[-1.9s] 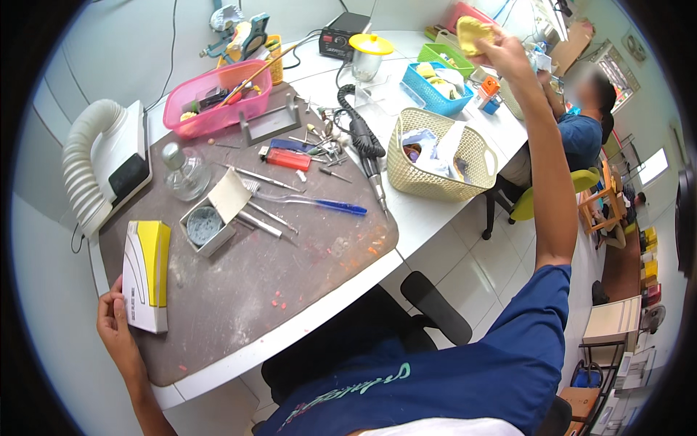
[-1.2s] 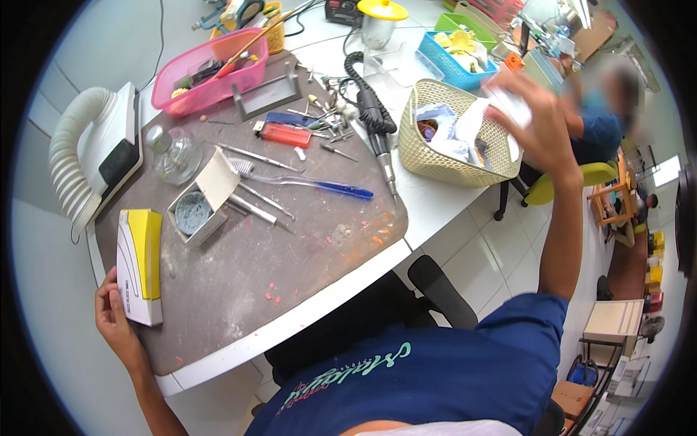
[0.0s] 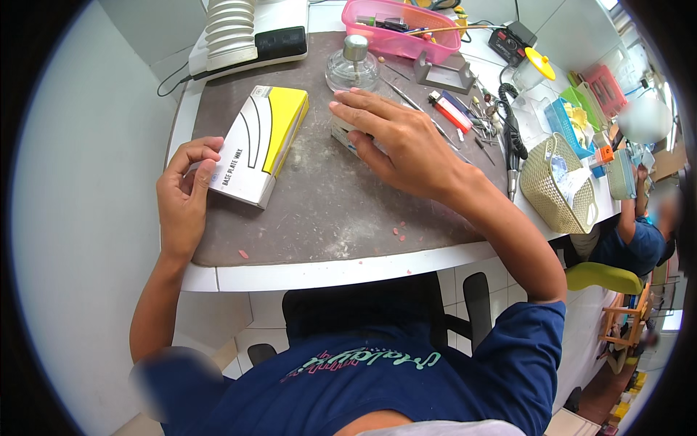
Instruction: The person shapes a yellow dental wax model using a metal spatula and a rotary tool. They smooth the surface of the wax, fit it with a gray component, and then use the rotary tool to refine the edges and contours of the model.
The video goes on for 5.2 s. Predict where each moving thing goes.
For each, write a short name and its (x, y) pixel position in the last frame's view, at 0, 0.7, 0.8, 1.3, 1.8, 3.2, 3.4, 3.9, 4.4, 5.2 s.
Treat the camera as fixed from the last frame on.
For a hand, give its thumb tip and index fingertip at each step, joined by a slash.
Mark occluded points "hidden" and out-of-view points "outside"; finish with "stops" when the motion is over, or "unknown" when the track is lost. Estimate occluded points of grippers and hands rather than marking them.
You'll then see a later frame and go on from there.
small cardboard box with flip lid: (348, 133) (345, 126) (349, 129) (361, 132) (351, 111) hidden hidden (592, 178) (592, 178) hidden
glass spirit lamp: (353, 68) (353, 68) (353, 68) (353, 68) (353, 68) (338, 66) (373, 35) (625, 176) (591, 184) (602, 184)
yellow and white base plate wax box: (259, 144) (259, 144) (259, 144) (259, 144) (259, 144) (259, 144) (259, 144) (264, 139) (296, 113) (324, 92)
left hand: (212, 158)/(217, 161) (206, 161)/(212, 163) (207, 160)/(212, 162) (208, 160)/(213, 162) (201, 159)/(207, 161) (196, 161)/(198, 154) (196, 163)/(201, 164) (219, 175)/(226, 176) (256, 145)/(267, 128) (195, 106)/(203, 110)
right hand: (355, 135)/(338, 106) (352, 152)/(339, 109) (356, 149)/(337, 112) (356, 159)/(341, 111) (361, 145)/(350, 96) (333, 92)/(361, 54) (370, 70)/(392, 30) (611, 180)/(620, 181) (579, 184)/(596, 182) (618, 235)/(625, 217)

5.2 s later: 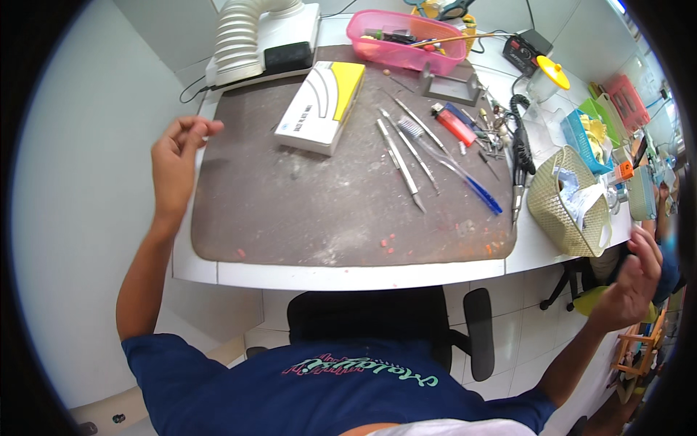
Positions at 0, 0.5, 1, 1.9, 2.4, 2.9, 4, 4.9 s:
yellow and white base plate wax box: (320, 106) (321, 88) (350, 101) stops
white dust extractor with flexible hose: (261, 46) (269, 48) (265, 49) (249, 136) (262, 125) (267, 118) (268, 143) (268, 143)
black rotary handpiece with coiled cord: (521, 169) (521, 169) (521, 169) (521, 169) (521, 169) (521, 169) (511, 155) (541, 223)
left hand: (201, 120)/(208, 123) (222, 37)/(225, 40) (225, 40)/(228, 44) (184, 123)/(194, 120) (185, 110)/(195, 106) (196, 108)/(205, 107) (274, 212)/(282, 200) (515, 281)/(512, 195)
right hand: (627, 251)/(635, 230) (320, 136)/(309, 116) (294, 55)/(318, 57) (315, 153)/(332, 137) (346, 131)/(355, 111) (324, 151)/(343, 139) (524, 189)/(515, 176) (568, 258)/(584, 196)

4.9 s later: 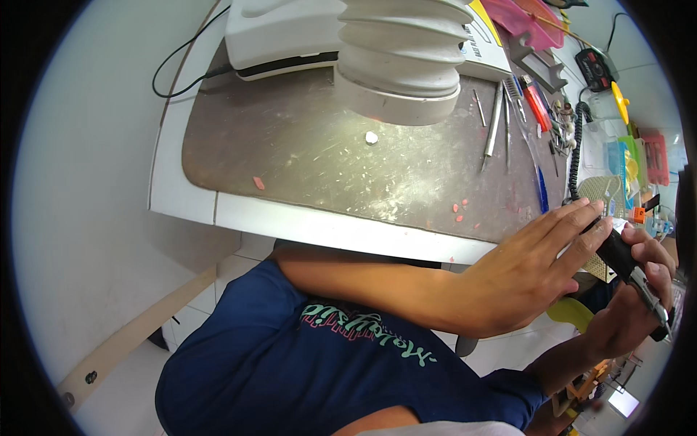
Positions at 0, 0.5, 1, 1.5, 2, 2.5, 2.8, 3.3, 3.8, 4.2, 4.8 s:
black rotary handpiece with coiled cord: (621, 262) (573, 261) (536, 273) (498, 262) (493, 273) (491, 270) (490, 270) (483, 256) (486, 250) (476, 241) (462, 248)
thin metal bur: (479, 108) (479, 108) (479, 108) (474, 103) (516, 178) (515, 174) (512, 175) (503, 170) (478, 181) (442, 140) (330, 204)
small metal grinding bit: hidden (629, 204) (566, 128) hidden hidden hidden hidden hidden hidden hidden hidden
left hand: (568, 294)/(604, 221) (558, 295)/(563, 257) (536, 310)/(537, 283) (499, 303)/(503, 271) (499, 301)/(503, 270) (498, 297)/(500, 273) (496, 298)/(499, 275) (491, 294)/(497, 268) (485, 292)/(488, 271) (491, 276)/(504, 250) (481, 283)/(501, 235)
right hand: (630, 302)/(654, 259) (585, 268)/(580, 227) (574, 120)/(559, 129) (486, 106)/(493, 109) (523, 152)/(516, 115) (520, 162)/(508, 146) (517, 166)/(505, 152) (517, 160)/(508, 144) (481, 270)/(515, 260) (548, 212)/(544, 206) (477, 368)/(478, 336)

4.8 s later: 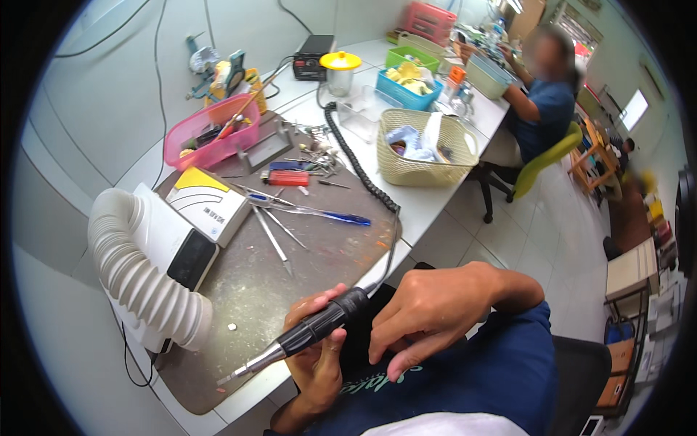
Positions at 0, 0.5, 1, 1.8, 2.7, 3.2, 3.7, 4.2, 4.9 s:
black rotary handpiece with coiled cord: (310, 330) (304, 352) (314, 366) (306, 364) (313, 365) (317, 366) (315, 366) (316, 362) (277, 338)
thin metal bur: (223, 380) (252, 420) (275, 431) (263, 422) (280, 424) (287, 425) hidden hidden (206, 374)
pink plastic tool basket: (212, 133) (212, 133) (212, 133) (212, 133) (212, 133) (206, 138) (180, 153) stops
yellow plastic basket: (246, 93) (246, 93) (246, 93) (246, 93) (246, 93) (246, 93) (246, 93) (252, 105) (235, 112)
left hand: (347, 330)/(323, 298) (335, 339)/(319, 318) (335, 349)/(323, 327) (337, 352)/(321, 327) (342, 351)/(325, 329) (342, 352)/(326, 329) (340, 352)/(323, 330) (342, 350)/(326, 329) (256, 351)/(265, 327)
right hand: (396, 373)/(380, 355) (362, 162)/(362, 155) (270, 42)/(267, 43) (231, 51)/(239, 47) (281, 88)/(270, 87) (254, 105)/(248, 102) (235, 57)/(247, 55) (266, 86)/(273, 90) (254, 99)/(258, 101)

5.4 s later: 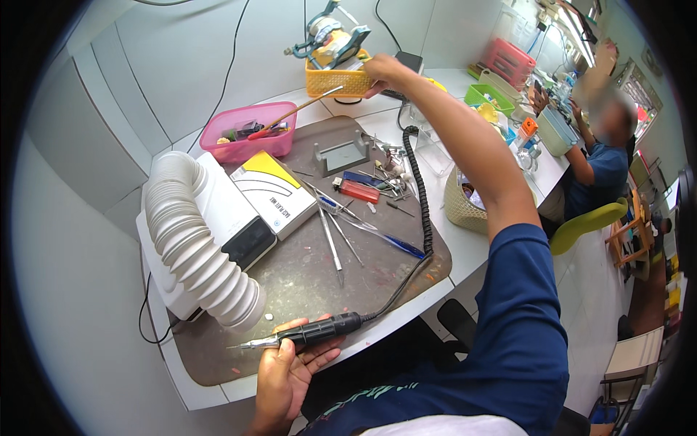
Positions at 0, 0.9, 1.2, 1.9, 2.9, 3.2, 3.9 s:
black rotary handpiece with coiled cord: (308, 332) (301, 329) (298, 328) (289, 328) (301, 328) (308, 332) (373, 384)
thin metal bur: (234, 347) (229, 344) (227, 344) (220, 342) (233, 344) (232, 352) (333, 430)
yellow plastic basket: (339, 80) (542, 96) (572, 140) (550, 170) (543, 155) stops
blue dental articulator with casts: (330, 40) (545, 62) (581, 107) (562, 146) (547, 120) hidden hidden
left hand: (284, 336)/(304, 320) (271, 332)/(290, 313) (267, 330)/(284, 312) (253, 328)/(272, 313) (268, 336)/(285, 316) (283, 335)/(301, 311) (379, 391)/(393, 366)
right hand: (365, 82)/(367, 84) (564, 98)/(553, 101) (588, 143)/(581, 149) (563, 180)/(557, 180) (562, 161)/(559, 163) (597, 208)/(589, 201) (388, 396)/(347, 382)

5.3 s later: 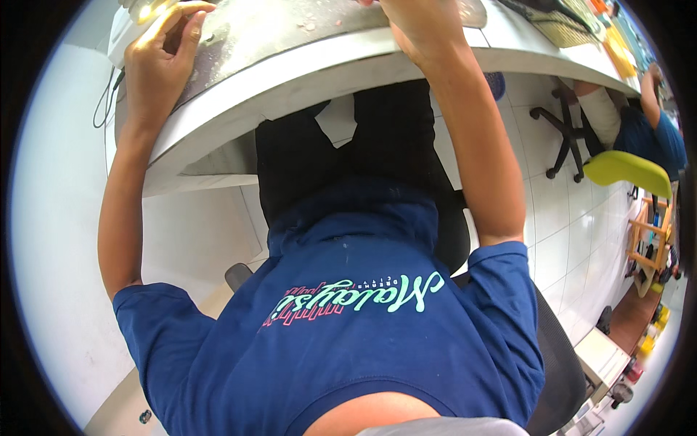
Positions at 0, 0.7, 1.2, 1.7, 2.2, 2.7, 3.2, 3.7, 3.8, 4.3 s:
black rotary handpiece with coiled cord: hidden outside outside outside (438, 13) (463, 8) (469, 13) (474, 29) (474, 28) (465, 28)
thin metal bur: hidden hidden hidden hidden hidden (343, 2) outside outside outside outside
left hand: (198, 16)/(209, 4) (197, 24)/(200, 17) (205, 28)/(210, 24) (204, 34)/(212, 27) (234, 49)/(245, 29) (241, 47)/outside (240, 38)/outside (241, 52)/outside (241, 49)/outside (227, 49)/(224, 26)
right hand: outside outside outside outside (323, 3)/outside (361, 14)/outside outside outside outside outside

